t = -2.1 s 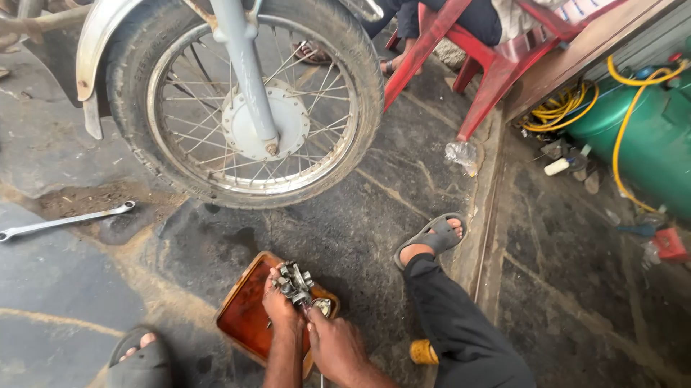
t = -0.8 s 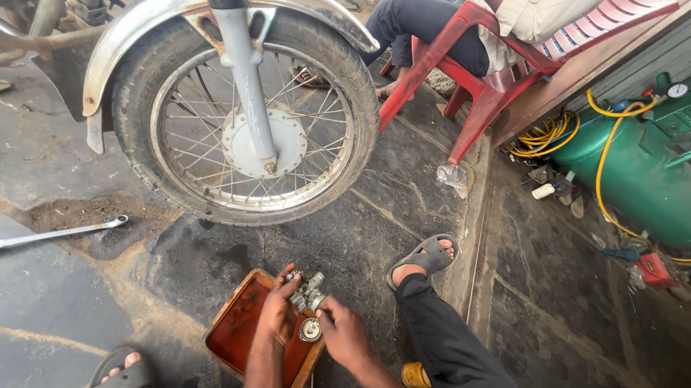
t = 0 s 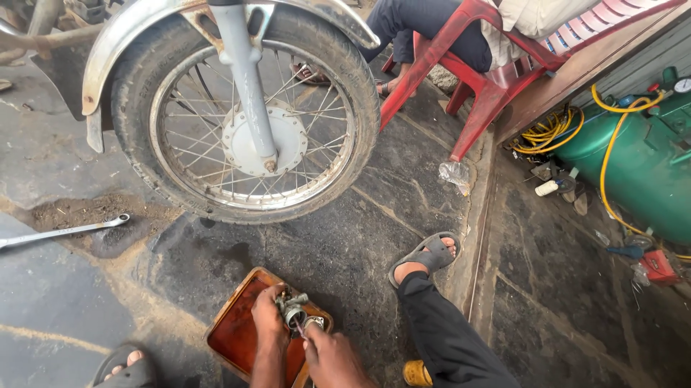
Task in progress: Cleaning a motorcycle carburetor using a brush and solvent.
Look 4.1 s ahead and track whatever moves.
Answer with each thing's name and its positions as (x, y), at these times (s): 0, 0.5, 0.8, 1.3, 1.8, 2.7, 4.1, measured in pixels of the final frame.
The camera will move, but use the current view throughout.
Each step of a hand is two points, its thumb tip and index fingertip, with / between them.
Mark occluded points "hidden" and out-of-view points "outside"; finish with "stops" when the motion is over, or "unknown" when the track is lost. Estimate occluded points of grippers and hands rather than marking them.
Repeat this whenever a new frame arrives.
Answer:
metal carburetor body: (292, 308) (262, 320) (234, 330) (256, 315) (276, 321) (286, 331) (264, 313)
pink toothbrush: (300, 328) (285, 327) (279, 327) (282, 338) (283, 348) hidden (269, 342)
left hand: (278, 285)/(283, 287) (234, 306)/(240, 301) (206, 327)/(212, 318) (235, 306)/(242, 297) (264, 302)/(265, 296) (273, 311)/(277, 315) (250, 299)/(252, 287)
right hand: (307, 344)/(308, 337) (319, 349)/(319, 343) (292, 352)/(288, 332) (305, 366)/(298, 347) (300, 382)/(290, 351) (295, 366)/(288, 344) (277, 370)/(274, 348)

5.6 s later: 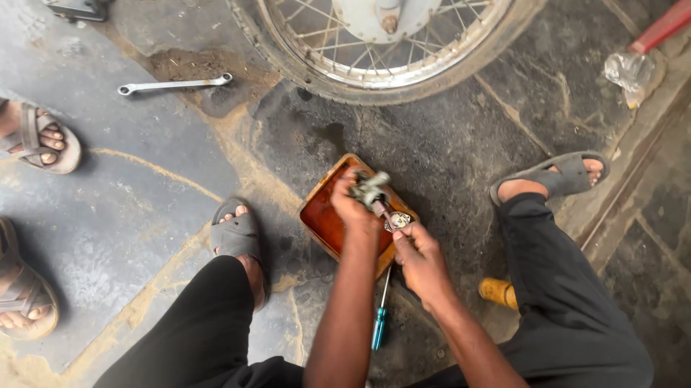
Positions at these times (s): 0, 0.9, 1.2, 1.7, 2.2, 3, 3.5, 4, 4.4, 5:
metal carburetor body: (369, 190) (372, 186) (374, 186) (376, 188) (378, 185) (349, 188) (347, 189) (379, 194) (381, 196) (384, 197)
pink toothbrush: (389, 219) (392, 213) (388, 214) (386, 220) (401, 233) (397, 223) (379, 230) (383, 226) (386, 222) (386, 228)
left hand: (349, 180)/(356, 170) (354, 174)/(353, 160) (356, 175)/(354, 161) (360, 176)/(360, 166) (360, 176)/(362, 162) (329, 178)/(336, 171) (326, 173)/(338, 171) (354, 190)/(371, 172) (367, 180)/(367, 177) (372, 183)/(375, 176)
right hand: (397, 236)/(395, 244) (403, 240)/(402, 217) (394, 244)/(394, 237) (396, 245)/(389, 228) (398, 240)/(393, 223) (400, 236)/(400, 218) (402, 258)/(395, 238) (386, 243)/(390, 227) (395, 258)/(395, 225) (391, 252)/(394, 244)

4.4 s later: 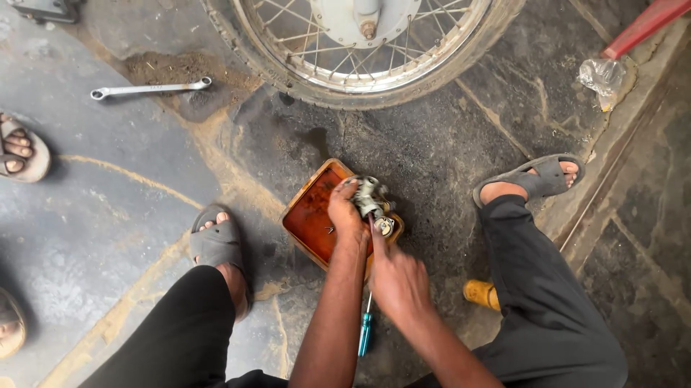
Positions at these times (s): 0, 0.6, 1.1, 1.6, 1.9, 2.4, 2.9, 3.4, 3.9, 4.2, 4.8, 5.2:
metal carburetor body: (368, 197) (371, 199) (382, 201) (369, 193) (364, 197) (333, 197) (331, 184) (354, 182) (365, 182) stops
pink toothbrush: (373, 224) (372, 230) (383, 226) (378, 223) (373, 224) (362, 239) (356, 244) (365, 220) (373, 224) (381, 220) (372, 229) (380, 224)
left hand: (354, 182)/(353, 178) (359, 185)/(361, 178) (363, 187)/(368, 179) (347, 174)/(354, 171) (347, 178)/(354, 171) (312, 188)/(311, 189) (295, 172)/(330, 164) (333, 168)/(359, 160) (336, 168)/(356, 163) (333, 170)/(349, 168) stops
right hand: (382, 260)/(382, 227) (378, 255)/(381, 246) (382, 257)/(386, 246) (392, 262)/(388, 226) (378, 244)/(377, 228) (386, 267)/(382, 250) (377, 267)/(369, 252) (370, 254)/(372, 232) (374, 247)/(373, 238) (390, 254)/(391, 239) (389, 253)/(381, 245) (394, 258)/(392, 247)

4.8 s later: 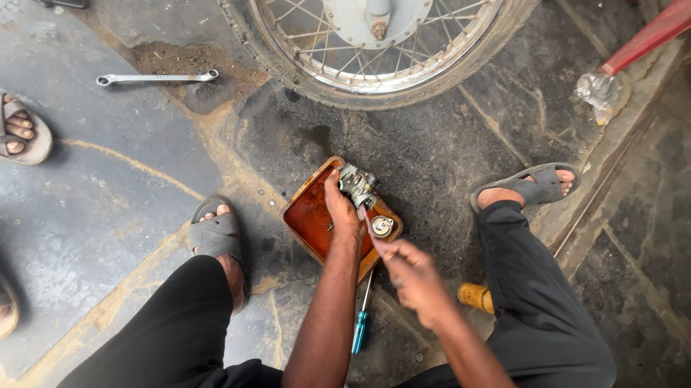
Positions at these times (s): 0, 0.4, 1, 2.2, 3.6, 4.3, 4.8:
metal carburetor body: (358, 185) (361, 184) (370, 186) (377, 193) (358, 186) (318, 191) (323, 191)
pink toothbrush: (371, 232) (379, 228) (393, 219) (397, 215) (371, 221) (368, 222) (350, 233)
left hand: (335, 173)/(347, 170) (338, 171)/(350, 169) (345, 169)/(355, 176) (358, 169)/(343, 183) (340, 168)/(354, 166) (292, 172)/(308, 171) (294, 167)/(316, 174)
right hand: (388, 257)/(380, 249) (392, 261)/(390, 251) (414, 253)/(410, 229) (413, 254)/(413, 231) (375, 239)/(378, 234) (383, 243)/(382, 236) (366, 251)/(364, 244)

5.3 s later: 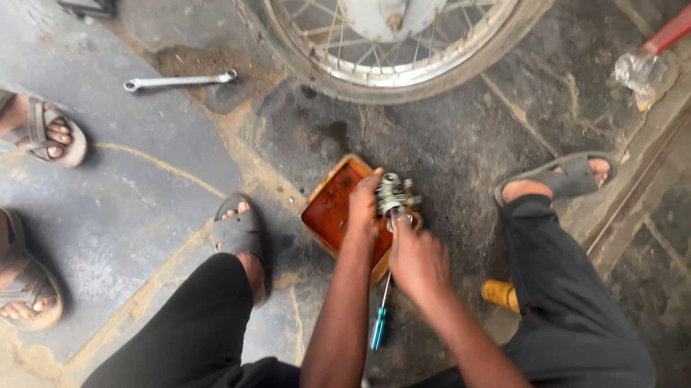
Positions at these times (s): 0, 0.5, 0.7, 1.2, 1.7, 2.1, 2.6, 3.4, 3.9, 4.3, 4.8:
metal carburetor body: (393, 195) (381, 190) (393, 198) (400, 193) (383, 197) (349, 194) (357, 190) (378, 193) (383, 200) (362, 189) (405, 193)
pink toothbrush: (393, 223) (390, 230) (397, 230) (397, 226) (397, 222) (393, 217) (399, 230) (383, 215) (391, 223) (407, 203) (444, 160)
left hand: (378, 172)/(384, 177) (356, 171)/(366, 168) (377, 174)/(382, 171) (394, 167)/(396, 158) (369, 170)/(375, 171) (312, 181)/(338, 176) (334, 166)/(354, 165) (360, 171)/(377, 165) (368, 178)/(383, 176) (335, 174)/(349, 171) (387, 156)/(386, 136)
right hand: (394, 243)/(397, 232) (398, 248)/(402, 245) (398, 235)/(405, 240) (420, 216)/(418, 219) (404, 238)/(402, 230) (403, 230)/(408, 229) (413, 249)/(415, 248) (386, 231)/(393, 231) (392, 236)/(403, 241) (416, 226)/(415, 236) (438, 184)/(431, 185)

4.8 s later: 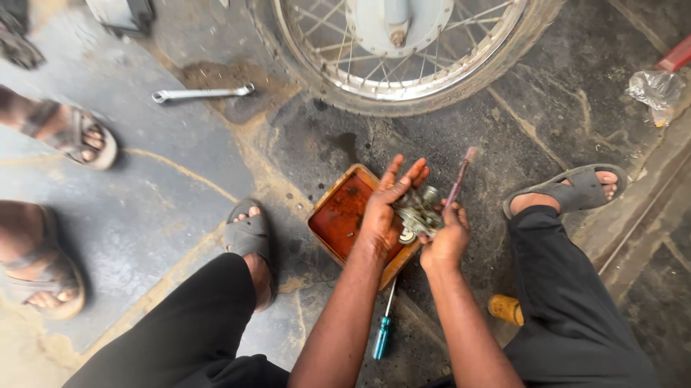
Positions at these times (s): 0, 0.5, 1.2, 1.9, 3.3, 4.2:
metal carburetor body: (419, 211) (404, 198) (376, 182) (414, 192) (432, 193) (476, 203)
pink toothbrush: (459, 181) (482, 155) (385, 230) (416, 242) (439, 249) (474, 250)
left hand: (402, 174)/(402, 156) (391, 183)/(414, 179) (362, 164)/(378, 161) (390, 170)/(411, 167) (416, 173)/(434, 169) (468, 177)/(471, 158)
right hand: (452, 204)/(445, 204) (473, 180)/(469, 182) (390, 247)/(389, 230) (414, 271)/(415, 257) (438, 280)/(440, 264) (478, 264)/(467, 253)

